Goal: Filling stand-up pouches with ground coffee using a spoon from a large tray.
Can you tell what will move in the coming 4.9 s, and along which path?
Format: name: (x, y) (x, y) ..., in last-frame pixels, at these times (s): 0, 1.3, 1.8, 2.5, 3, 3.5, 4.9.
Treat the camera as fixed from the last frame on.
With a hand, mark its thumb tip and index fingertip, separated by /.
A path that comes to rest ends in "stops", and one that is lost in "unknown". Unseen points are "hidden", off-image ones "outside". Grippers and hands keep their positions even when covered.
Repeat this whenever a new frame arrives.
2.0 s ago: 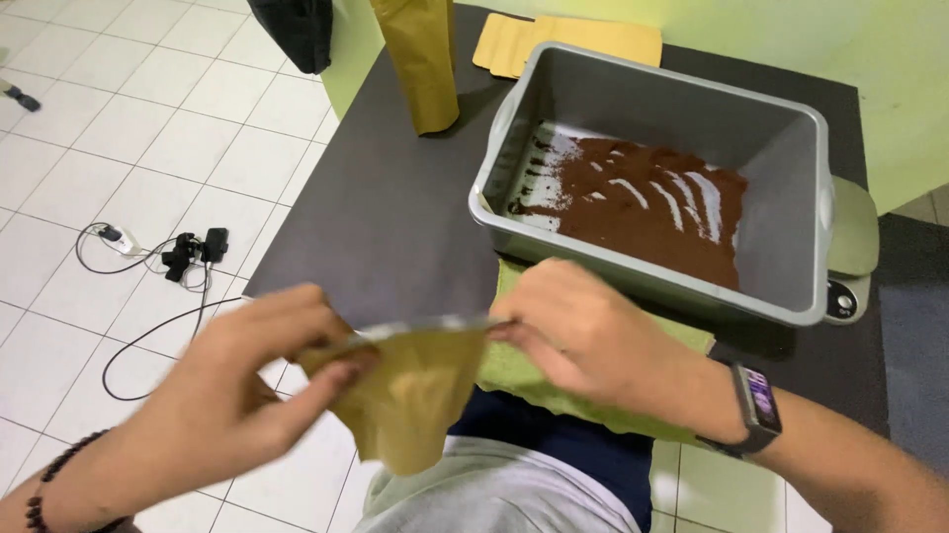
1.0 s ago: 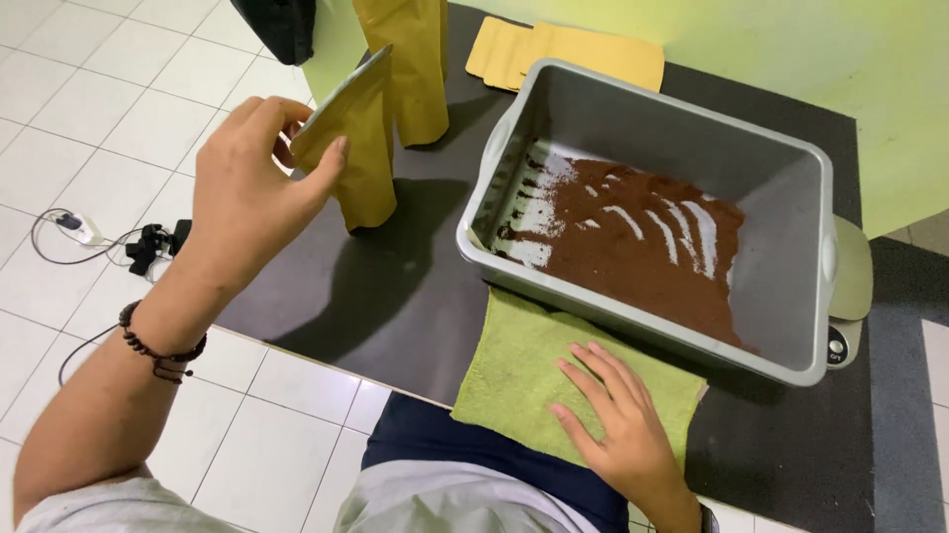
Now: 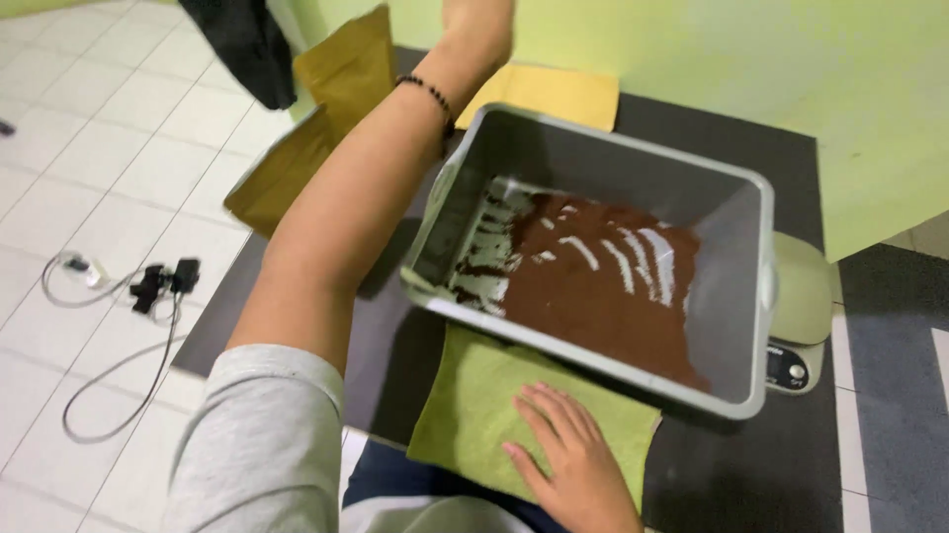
yellow kraft stand-up pouch: (552, 93) (555, 101) (567, 158) (636, 484) (561, 500) (565, 531) (564, 511)
right hand: (505, 447)/(512, 398) (505, 454)/(514, 410) (550, 459)/(549, 426) (597, 496)/(825, 426) (604, 498)/(685, 427) (621, 505)/(683, 423) (613, 522)/(648, 443)

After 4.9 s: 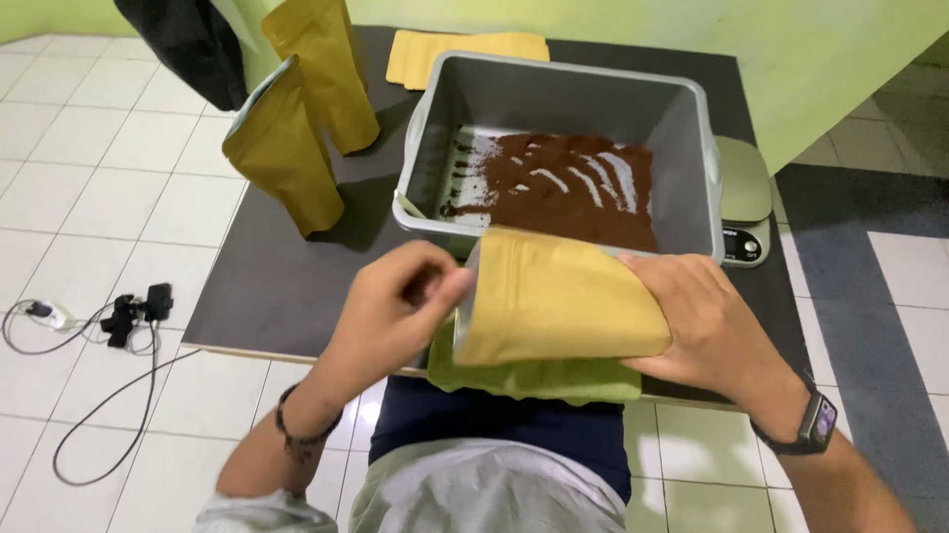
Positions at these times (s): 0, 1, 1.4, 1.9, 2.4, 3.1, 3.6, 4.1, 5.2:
yellow kraft stand-up pouch: (560, 299) (796, 90) (731, 53) (703, 50) (685, 54) (638, 50) (642, 29) (690, 31) (678, 45)
small white plastic spoon: (411, 207) hidden hidden (552, 221) (619, 220) (624, 187) (626, 175) (643, 152) (640, 174)
left hand: (463, 278)/(450, 291) (422, 175)/(419, 185) (416, 198)/(416, 206) (533, 187)/(570, 175) (610, 205)/(593, 208) (620, 166)/(623, 167) (606, 165)/(586, 169) (600, 153)/(611, 153) (615, 159)/(617, 157)
right hand: (606, 350)/(620, 265) (709, 156)/(789, 97) (676, 104)/(759, 49) (660, 104)/(751, 43) (650, 105)/(744, 38) (650, 124)/(723, 31) (681, 95)/(749, 9) (652, 97)/(755, 20) (647, 105)/(745, 25)

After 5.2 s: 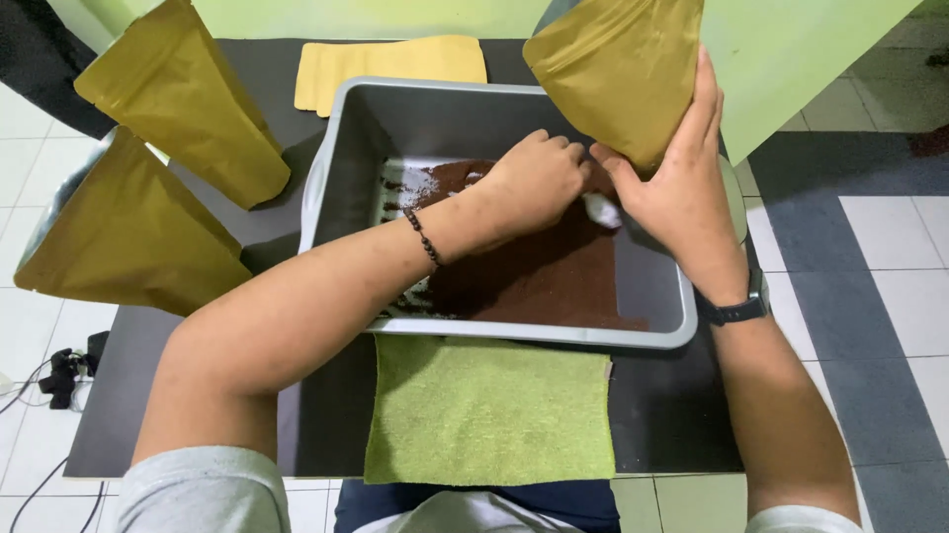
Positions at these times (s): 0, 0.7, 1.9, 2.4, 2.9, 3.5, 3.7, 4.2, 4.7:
yellow kraft stand-up pouch: (623, 74) (617, 75) (675, 66) (683, 66) (676, 68) (686, 63) (686, 64) (680, 64) (674, 73)
small white plastic spoon: (598, 207) (596, 186) (585, 167) (589, 173) (590, 186) (589, 192) (591, 195) (591, 174) (591, 175)
left hand: (567, 190)/(570, 186) (560, 178)/(576, 159) (548, 170)/(568, 155) (552, 175)/(570, 163) (558, 175)/(570, 175) (556, 174)/(584, 168) (558, 180)/(582, 168) (559, 163)/(571, 164) (558, 162)/(567, 168)
right hand: (593, 146)/(702, 49) (589, 146)/(700, 49) (599, 125)/(723, 59) (610, 117)/(735, 54) (611, 128)/(730, 59) (617, 129)/(729, 59) (618, 126)/(735, 54) (612, 129)/(728, 56) (611, 135)/(724, 64)

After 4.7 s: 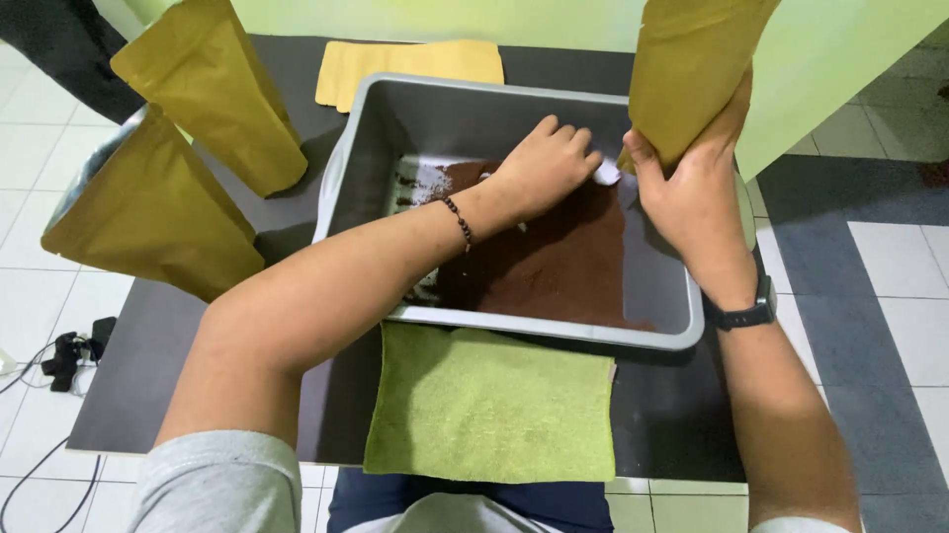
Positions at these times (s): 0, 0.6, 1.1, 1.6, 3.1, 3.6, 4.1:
yellow kraft stand-up pouch: (694, 68) (697, 60) (703, 64) (696, 63) (701, 58) (708, 60) (709, 57)
small white plastic spoon: (603, 172) (609, 166) (614, 179) (616, 193) (600, 173) stops
left hand: (572, 158)/(580, 164) (571, 164)/(582, 165) (580, 165)/(595, 166) (579, 172)/(595, 178) (556, 170)/(578, 162) (569, 167)/(579, 162) (572, 163)/(580, 165)

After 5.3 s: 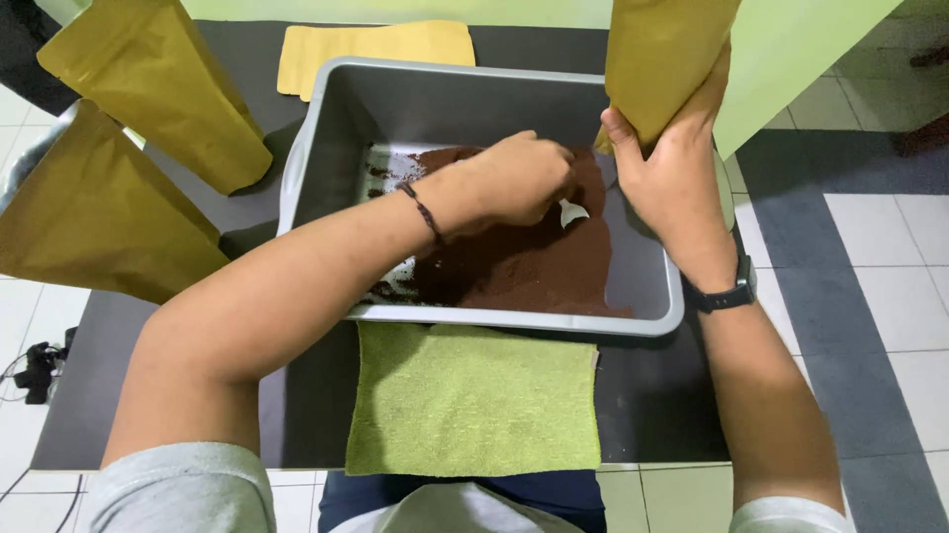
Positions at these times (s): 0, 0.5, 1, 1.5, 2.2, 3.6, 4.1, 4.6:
small white plastic spoon: (569, 210) (560, 199) (562, 172) (561, 178) (535, 205) (579, 205) (586, 189) (576, 158)
left hand: (547, 190)/(566, 194) (541, 181)/(556, 186) (535, 168)/(546, 173) (531, 173)/(545, 176) (498, 183)/(517, 183) (550, 192)/(555, 190) (555, 182)/(559, 182) (536, 169)/(544, 158)

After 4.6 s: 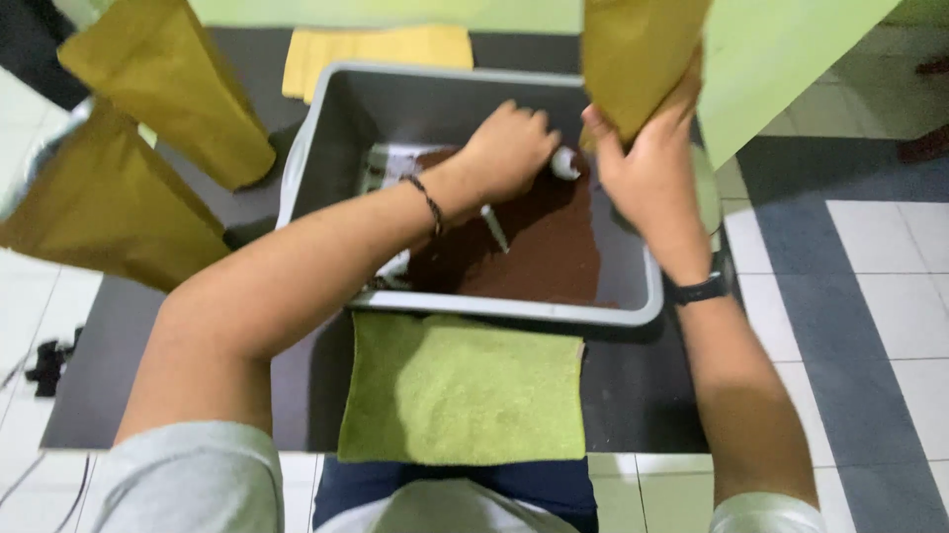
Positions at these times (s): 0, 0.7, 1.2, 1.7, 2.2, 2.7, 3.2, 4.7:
yellow kraft stand-up pouch: (639, 59) (637, 55) (648, 46) (638, 53) (641, 49) (639, 53) (641, 52) (671, 60)
small white plastic spoon: (564, 163) (562, 170) (563, 170) (533, 167) (550, 169) (571, 163) (567, 176) (581, 270)
left hand: (526, 174)/(533, 163) (538, 163)/(540, 166) (532, 157)/(533, 175) (507, 154)/(513, 156) (523, 167)/(522, 171) (542, 158)/(544, 172) (541, 168)/(541, 171) (562, 232)/(562, 235)
right hand: (571, 112)/(693, 45) (583, 118)/(696, 48) (585, 115)/(690, 46) (581, 116)/(681, 48) (582, 115)/(685, 47) (581, 116)/(683, 47) (569, 108)/(685, 50) (606, 102)/(699, 54)

